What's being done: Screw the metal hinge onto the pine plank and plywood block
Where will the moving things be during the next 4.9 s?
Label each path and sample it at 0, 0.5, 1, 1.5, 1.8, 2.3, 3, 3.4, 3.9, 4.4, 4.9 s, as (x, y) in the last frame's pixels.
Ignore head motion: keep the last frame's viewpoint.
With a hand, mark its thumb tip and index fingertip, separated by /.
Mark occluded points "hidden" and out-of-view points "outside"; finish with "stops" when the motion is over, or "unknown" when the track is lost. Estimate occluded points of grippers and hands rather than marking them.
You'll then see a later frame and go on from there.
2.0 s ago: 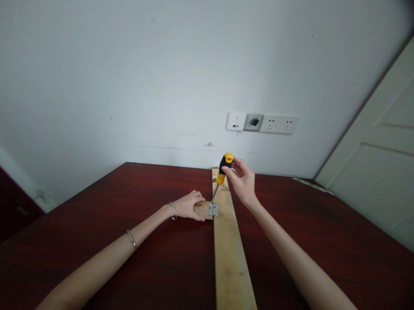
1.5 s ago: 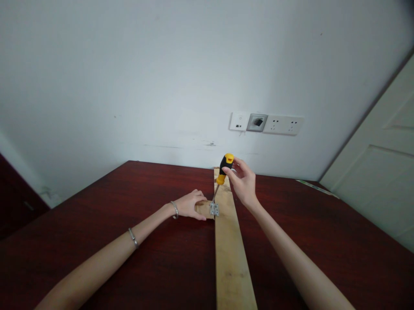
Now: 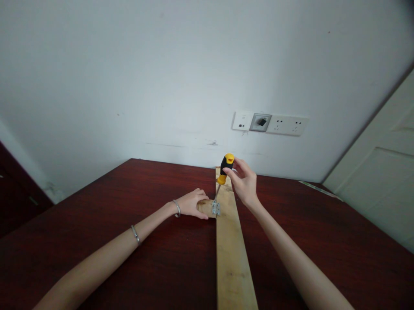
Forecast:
yellow and black screwdriver: (224, 173) (224, 174) (222, 176) (220, 176) (218, 176) (218, 176) (218, 178) (220, 176) (216, 177) (217, 178) (220, 179)
right hand: (225, 170)/(228, 158) (225, 170)/(228, 158) (222, 172)/(225, 160) (220, 170)/(224, 151) (216, 169)/(216, 156) (218, 170)/(215, 156) (216, 171)/(216, 159) (222, 167)/(220, 157) (216, 170)/(216, 156) (220, 173)/(217, 160) (219, 175)/(221, 161)

